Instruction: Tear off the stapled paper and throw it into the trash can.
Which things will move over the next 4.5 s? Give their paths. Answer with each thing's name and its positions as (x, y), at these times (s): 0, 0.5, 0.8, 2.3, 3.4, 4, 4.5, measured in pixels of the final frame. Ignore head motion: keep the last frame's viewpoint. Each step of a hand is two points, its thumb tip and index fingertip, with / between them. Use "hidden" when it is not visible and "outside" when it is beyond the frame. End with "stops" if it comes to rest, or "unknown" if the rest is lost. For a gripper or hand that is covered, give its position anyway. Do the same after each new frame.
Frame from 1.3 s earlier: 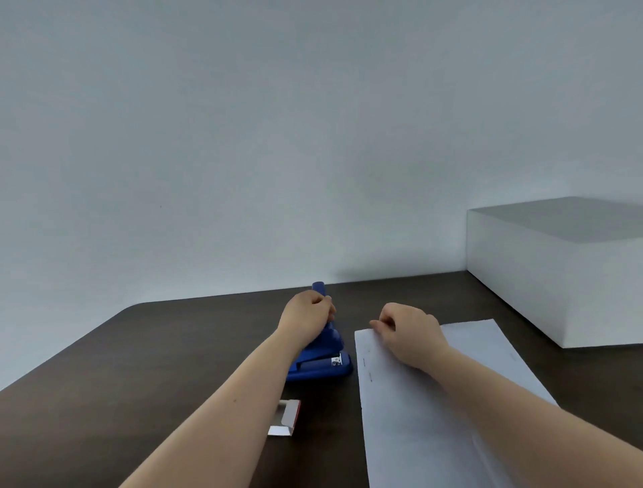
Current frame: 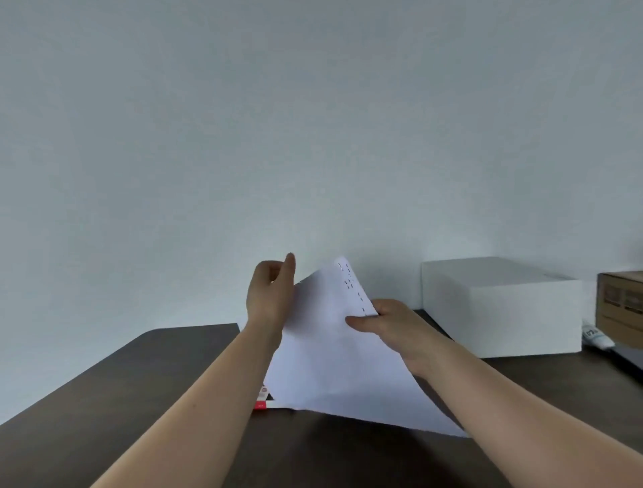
white stapled paper: (337, 357) (368, 338) (379, 348) outside outside outside outside
left hand: (289, 254)/(294, 270) (318, 335)/(319, 339) (327, 329)/(322, 328) outside outside outside outside
right hand: (349, 322)/(342, 320) (401, 317)/(392, 311) (404, 320)/(424, 288) outside outside outside outside

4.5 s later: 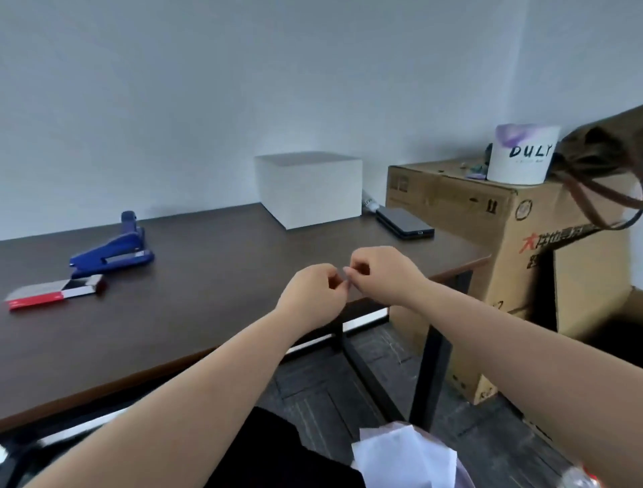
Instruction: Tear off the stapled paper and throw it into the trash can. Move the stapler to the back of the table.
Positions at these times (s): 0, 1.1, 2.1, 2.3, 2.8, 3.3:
blue stapler: (111, 255) (111, 248) (129, 225) stops
left hand: (348, 277)/(340, 296) (143, 240)/(134, 229) (152, 230)/(146, 216) (150, 229)/(144, 220) (170, 225)/(160, 223) (163, 250)/(158, 260)
right hand: (345, 268)/(358, 280) (180, 240)/(191, 245) (181, 239)/(191, 242) (181, 239)/(191, 242) (185, 238)/(196, 243) (188, 241)/(198, 248)

